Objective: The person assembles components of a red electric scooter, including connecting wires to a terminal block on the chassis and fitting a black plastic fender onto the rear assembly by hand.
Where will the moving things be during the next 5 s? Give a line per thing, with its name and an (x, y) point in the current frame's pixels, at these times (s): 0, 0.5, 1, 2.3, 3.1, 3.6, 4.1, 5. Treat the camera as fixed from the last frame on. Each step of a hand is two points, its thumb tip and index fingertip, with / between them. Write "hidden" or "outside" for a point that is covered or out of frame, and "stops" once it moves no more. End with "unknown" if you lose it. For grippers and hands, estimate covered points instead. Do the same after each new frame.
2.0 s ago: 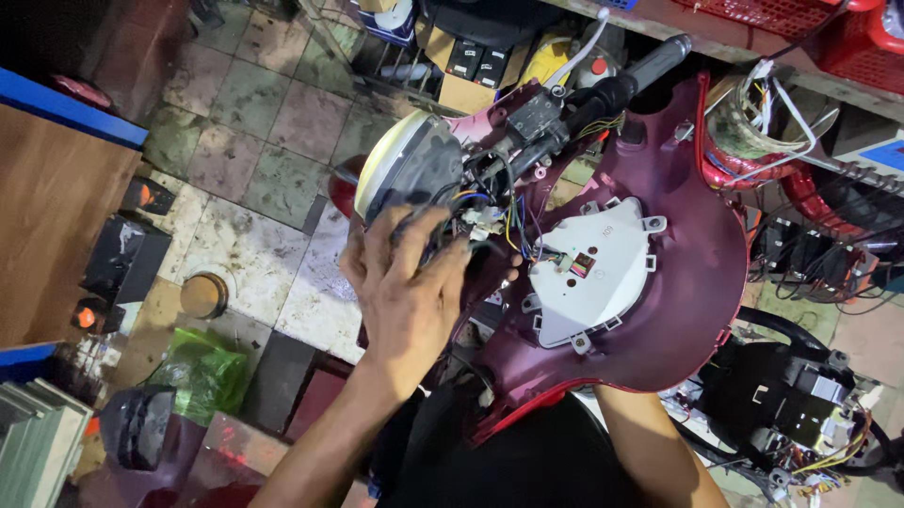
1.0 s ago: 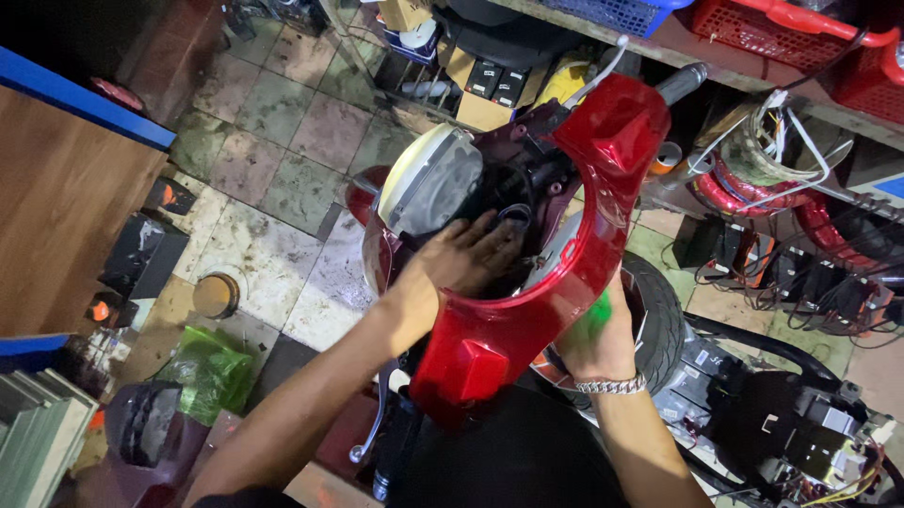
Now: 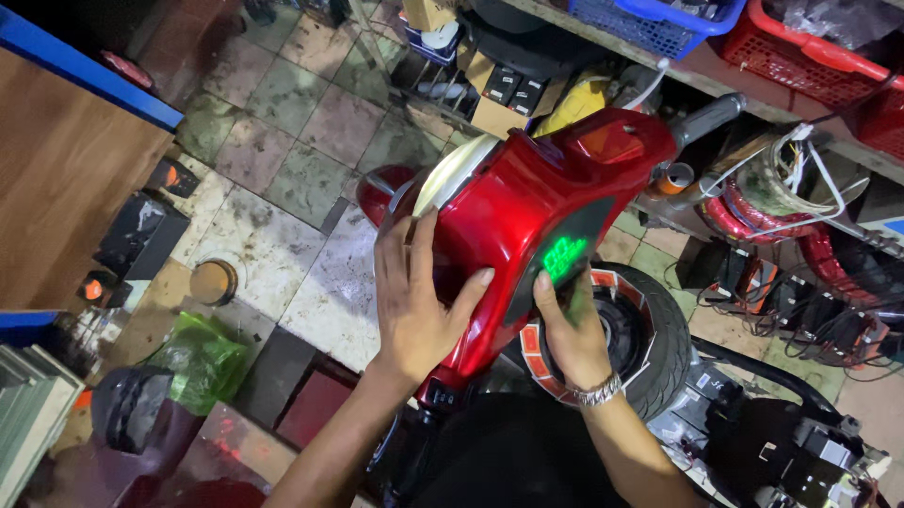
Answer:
red handlebar cover with display: (530, 226) (522, 234) (526, 231) (479, 214) (479, 214) (507, 213) (522, 229) (514, 243)
left hand: (485, 275)/(430, 210) (417, 226)/(392, 193) (434, 205)/(442, 183) (598, 405)/(599, 393) (532, 439)/(524, 426) (463, 405)/(388, 345) (389, 373)/(396, 333) (400, 265)/(403, 227)
right hand: (543, 278)/(560, 247) (554, 283)/(563, 253) (554, 283)/(557, 254) (543, 252)/(546, 224) (557, 252)/(558, 238) (466, 385)/(462, 362) (444, 393)/(486, 354) (476, 302)/(550, 270)

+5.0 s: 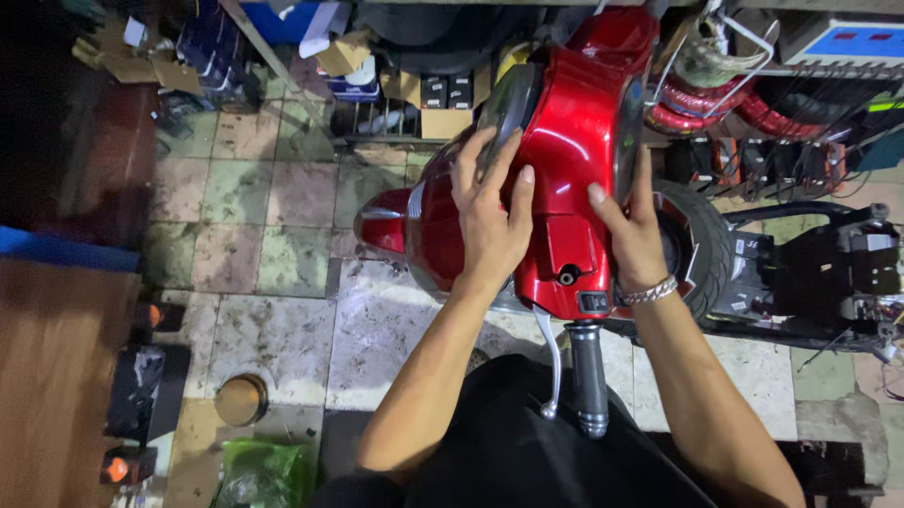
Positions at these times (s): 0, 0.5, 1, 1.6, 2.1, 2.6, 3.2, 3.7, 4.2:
red handlebar cover with display: (579, 148) (572, 143) (565, 152) (558, 150) (522, 189) (495, 194) (504, 168) stops
left hand: (529, 173)/(518, 137) (506, 165)/(506, 156) (575, 269)/(510, 233) (577, 284)/(514, 227) (642, 50)/(590, 68) (649, 49)/(602, 65) (716, 192)/(714, 178) (874, 331)/(860, 333) outside
right hand: (593, 191)/(636, 140) (570, 196)/(626, 121) (589, 220)/(645, 180) (602, 220)/(626, 191) (638, 70)/(597, 82) (615, 88)/(586, 87) (647, 317)/(635, 300) outside outside

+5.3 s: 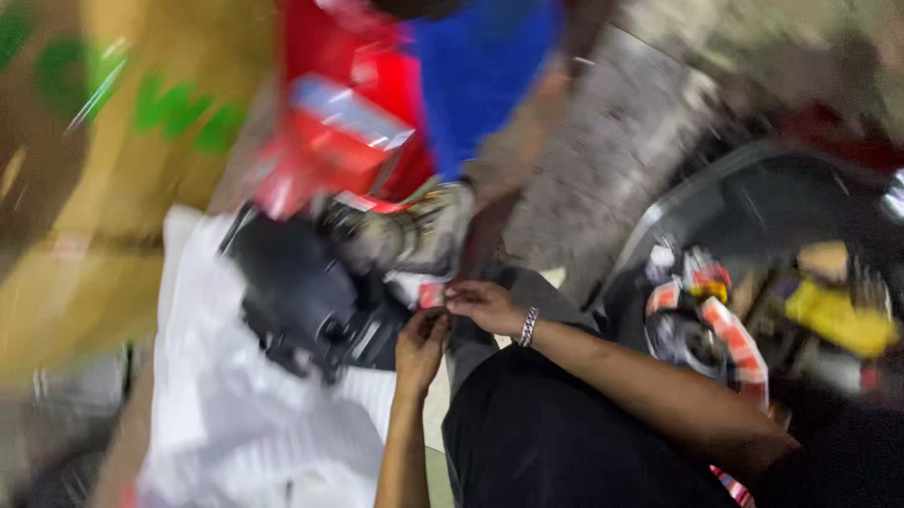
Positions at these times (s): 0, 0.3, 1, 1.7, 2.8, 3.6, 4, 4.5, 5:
tire and hub wheel ringed with playing cards: (706, 346) (706, 346) (706, 346) (706, 346) (706, 346) (691, 386) (680, 379) (676, 410) (620, 406)
black plastic fender: (311, 296) (311, 296) (322, 295) (262, 251) outside outside stops
left hand: (445, 317)/(447, 309) (553, 296)/(549, 291) (373, 317)/(371, 307) (291, 340)/(317, 333) outside (622, 323)/(603, 327) (624, 314)/(611, 325) (558, 321)/(555, 317) (530, 341)/(531, 340)
right hand: (455, 307)/(449, 297) (552, 312)/(550, 301) (465, 359)/(466, 341) (384, 345)/(406, 342) outside (753, 440)/(741, 449) (728, 418)/(715, 414) (721, 491)/(739, 480) (694, 475)/(709, 440)

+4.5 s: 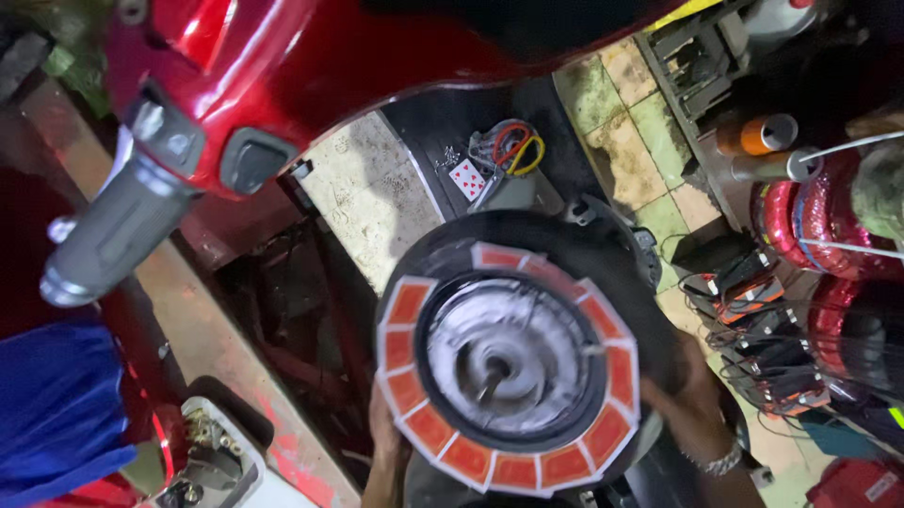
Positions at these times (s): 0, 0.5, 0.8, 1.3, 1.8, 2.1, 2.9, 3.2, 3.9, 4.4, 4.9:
tire and hub wheel ringed with playing cards: (516, 360) (412, 472) (436, 465) outside outside outside outside outside outside outside outside
left hand: (383, 383)/(393, 367) (367, 441)/(386, 421) (336, 507)/(358, 473) outside outside outside outside outside outside outside outside
right hand: (639, 380)/(663, 327) (519, 478)/(533, 388) (544, 444)/(555, 373) (441, 444)/(434, 405) outside outside outside outside outside/(324, 504) outside/(331, 505) outside

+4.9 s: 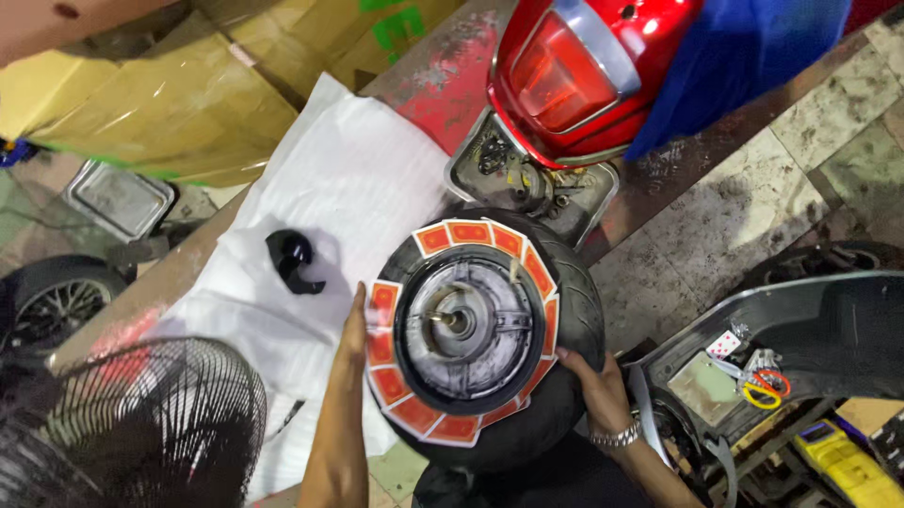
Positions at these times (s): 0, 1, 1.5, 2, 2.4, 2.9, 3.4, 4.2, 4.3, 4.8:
tire and hub wheel ringed with playing cards: (477, 336) (396, 248) (403, 246) stops
red rear body shell with tail light: (593, 78) (593, 78) (593, 78) outside outside (752, 4) (758, 16) (716, 11) stops
blue cloth: (742, 59) (742, 59) (742, 59) (742, 59) outside outside outside (884, 27) stops
metal tray of small parts: (530, 181) (530, 181) (530, 181) (530, 181) (530, 181) (530, 181) (531, 182) (547, 141) (544, 130) (544, 130)
left hand: (361, 285)/(384, 302) (281, 203)/(281, 216) (583, 226)/(582, 214) (525, 134)/(538, 140) (691, 128)/(712, 121) (666, 186)/(688, 194) (547, 247)/(514, 244) (545, 226)/(519, 222) (571, 248)/(546, 234) (735, 241)/(725, 232)
right hand: (565, 351)/(572, 340) (468, 271)/(487, 258) (629, 245)/(649, 227) outside outside outside outside (700, 186)/(692, 172) (686, 195)/(678, 183) (811, 261)/(813, 247)

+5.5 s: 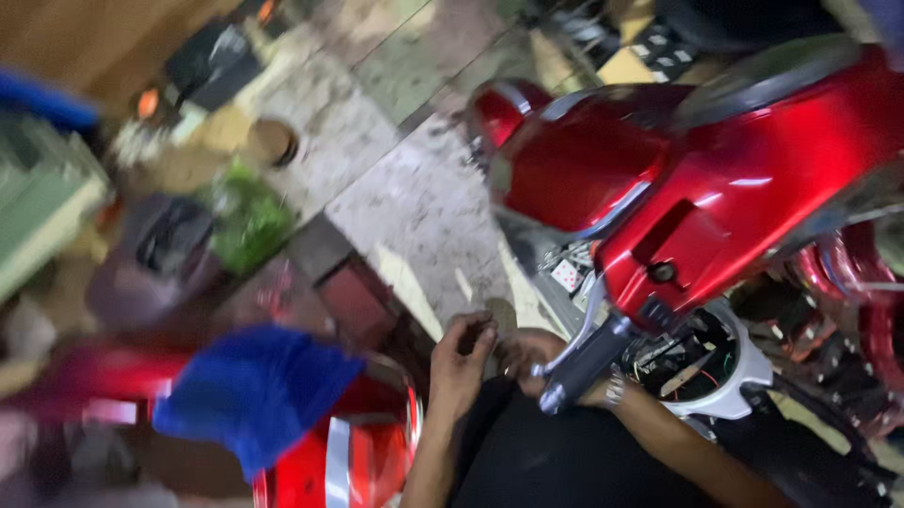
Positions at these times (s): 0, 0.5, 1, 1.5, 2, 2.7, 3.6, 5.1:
red handlebar cover with display: (777, 176) (787, 185) (788, 227) hidden hidden hidden (707, 170) (707, 170)
left hand: (491, 332)/(489, 318) (530, 288)/(534, 278) (543, 246)/(547, 238) (444, 55)/(453, 55) outside outside outside (523, 385)/(527, 383)
right hand: (522, 389)/(504, 356) (604, 427)/(578, 409) (573, 390)/(576, 386) (463, 267)/(469, 269) (485, 12)/(499, 20) outside outside (516, 373)/(521, 379)

